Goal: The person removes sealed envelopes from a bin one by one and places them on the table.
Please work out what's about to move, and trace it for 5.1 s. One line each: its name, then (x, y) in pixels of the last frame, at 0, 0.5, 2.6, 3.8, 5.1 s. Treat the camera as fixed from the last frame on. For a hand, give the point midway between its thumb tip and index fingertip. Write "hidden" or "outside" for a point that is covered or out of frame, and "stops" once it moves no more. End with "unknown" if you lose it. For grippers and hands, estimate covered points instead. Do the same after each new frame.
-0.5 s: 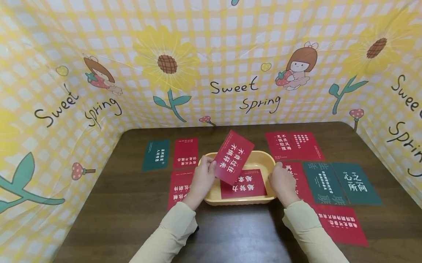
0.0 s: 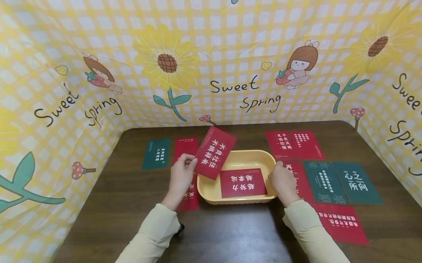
red card printed 不负过往 不惧将来: (214, 153) (180, 153) (153, 193) stops
left hand: (190, 159) (158, 162) (136, 196) (234, 182) (230, 179)

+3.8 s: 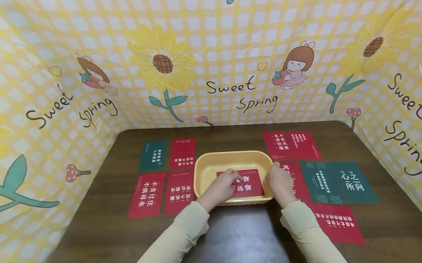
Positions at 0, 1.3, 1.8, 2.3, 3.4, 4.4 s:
red card printed 越努力 越幸运: (241, 183) (241, 182) (243, 180) (242, 183) (167, 145) (117, 178)
left hand: (231, 183) (227, 180) (226, 174) (223, 172) (144, 151) (96, 188)

